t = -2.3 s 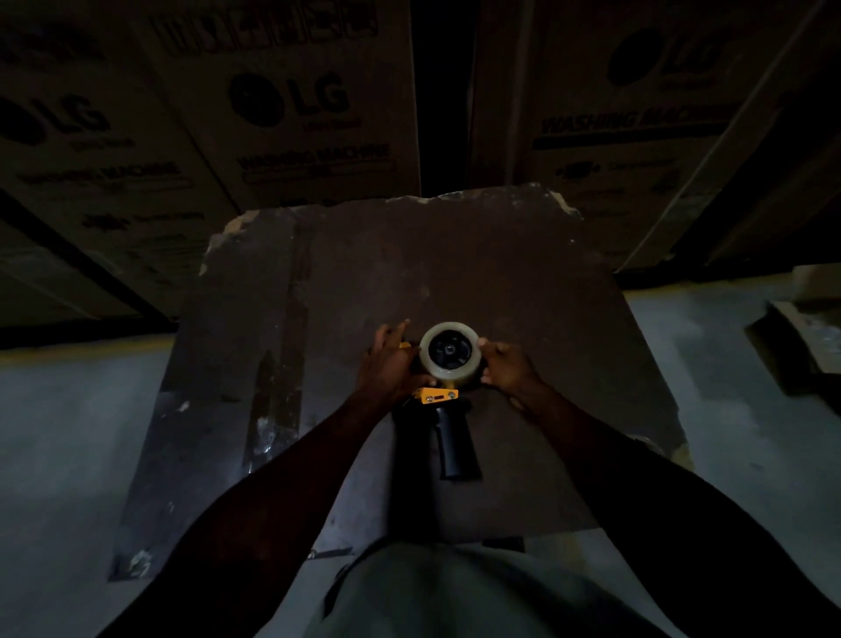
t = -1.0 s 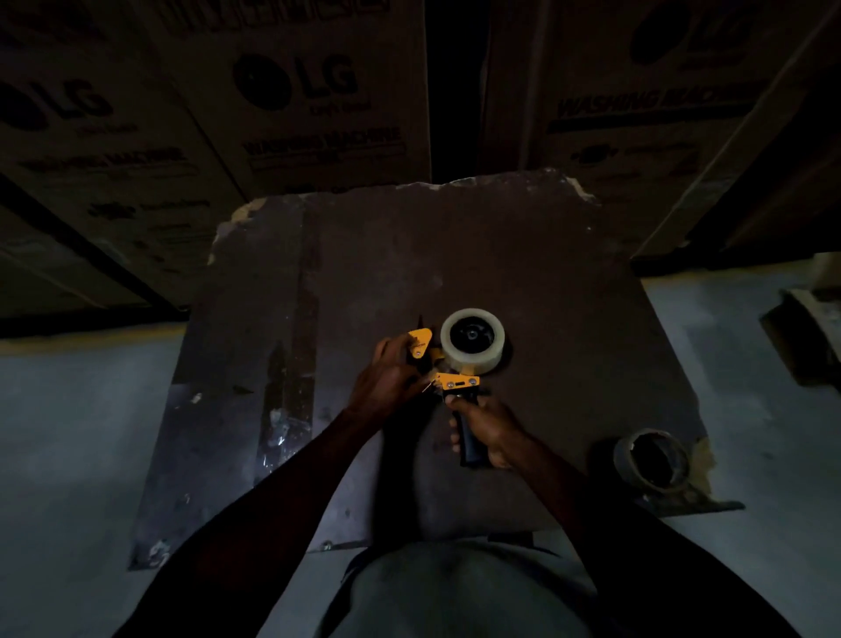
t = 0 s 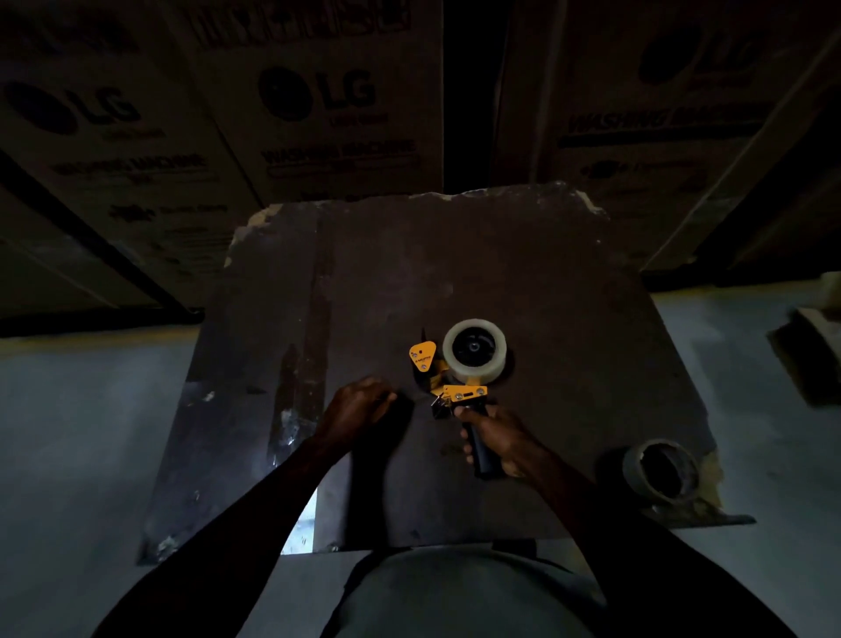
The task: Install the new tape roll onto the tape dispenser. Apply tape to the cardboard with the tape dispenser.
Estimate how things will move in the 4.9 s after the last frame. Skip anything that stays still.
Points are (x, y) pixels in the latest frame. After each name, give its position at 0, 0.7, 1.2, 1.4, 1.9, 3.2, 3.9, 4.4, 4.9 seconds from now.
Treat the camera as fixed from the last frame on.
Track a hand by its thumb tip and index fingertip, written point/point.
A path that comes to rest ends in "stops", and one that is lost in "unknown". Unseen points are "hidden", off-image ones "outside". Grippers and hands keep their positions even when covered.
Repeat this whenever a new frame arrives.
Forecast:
yellow and black tape dispenser with clear tape roll: (461, 385) (459, 390) (459, 390) (460, 390) (459, 390) (464, 389) (502, 408) (492, 426) (496, 425)
left hand: (394, 392)/(391, 396) (411, 362)/(414, 357) (405, 366)/(407, 367) (406, 363)/(415, 365) (418, 362)/(419, 361) (414, 360)/(416, 363) (448, 352)/(457, 360) (436, 371)/(443, 369) (459, 430)/(466, 394)
right hand: (456, 412)/(459, 422) (455, 417)/(458, 424) (455, 417)/(456, 425) (455, 418)/(456, 424) (464, 405)/(472, 387) (459, 428)/(460, 434) (509, 453)/(530, 451) (505, 477)/(521, 475) (509, 481)/(521, 475)

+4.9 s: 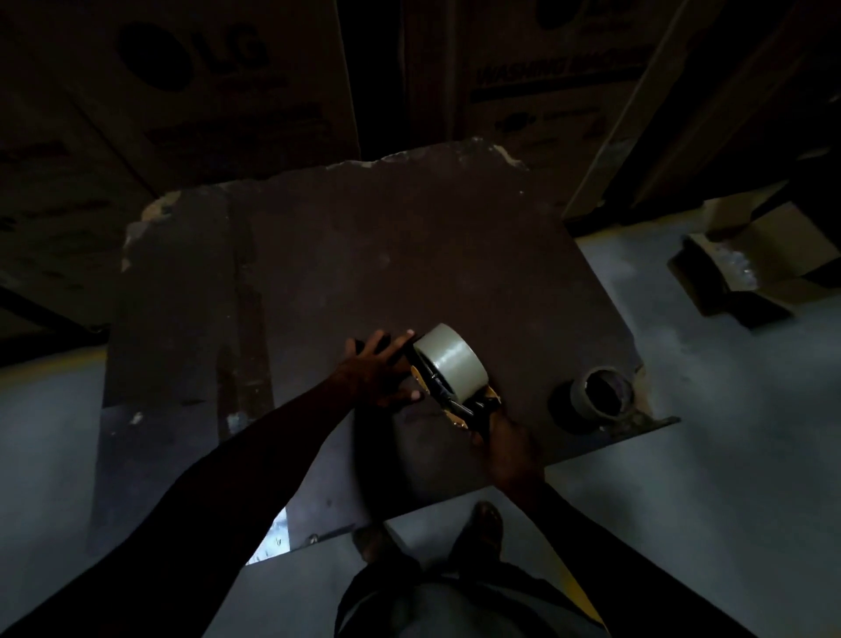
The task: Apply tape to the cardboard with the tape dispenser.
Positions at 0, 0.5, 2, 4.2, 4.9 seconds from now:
yellow and black tape dispenser with clear tape roll: (455, 384) (487, 426) (538, 481) (557, 510) (609, 556)
left hand: (420, 397)/(420, 361) (425, 400)/(428, 350) (493, 496)/(487, 422) (483, 484)/(518, 445) (480, 488)/(518, 443)
right hand: (475, 435)/(485, 426) (512, 482)/(524, 475) (556, 531)/(560, 528) (579, 578)/(579, 566) (621, 624)/(632, 627)

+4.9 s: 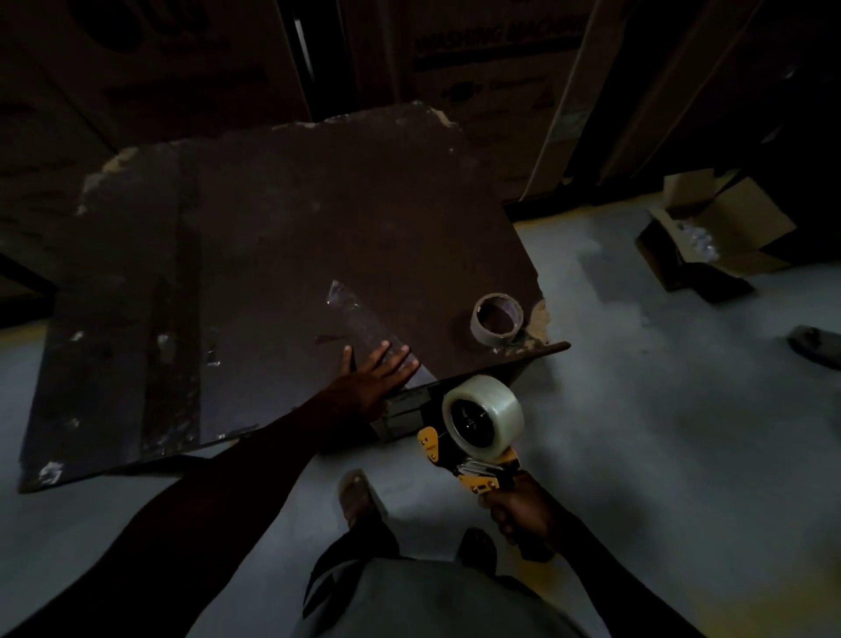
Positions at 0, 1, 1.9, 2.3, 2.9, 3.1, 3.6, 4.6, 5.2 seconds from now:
yellow and black tape dispenser with clear tape roll: (478, 449) (392, 296) (397, 211) (373, 204) (354, 206) (354, 205) (353, 192) (352, 207) (359, 225)
left hand: (382, 401)/(414, 359) (328, 318)/(328, 288) (319, 217)/(319, 214) (302, 208)/(306, 201) (285, 197)/(273, 190) (283, 195)/(273, 190) (283, 178)/(283, 168) (283, 210)/(290, 203) (291, 223)/(290, 211)
right hand: (482, 503)/(489, 504) (384, 340)/(385, 339) (411, 242)/(420, 247) (390, 236)/(396, 238) (369, 240)/(375, 240) (368, 241)/(370, 240) (368, 228)/(370, 229) (355, 237)/(364, 236) (354, 254)/(358, 261)

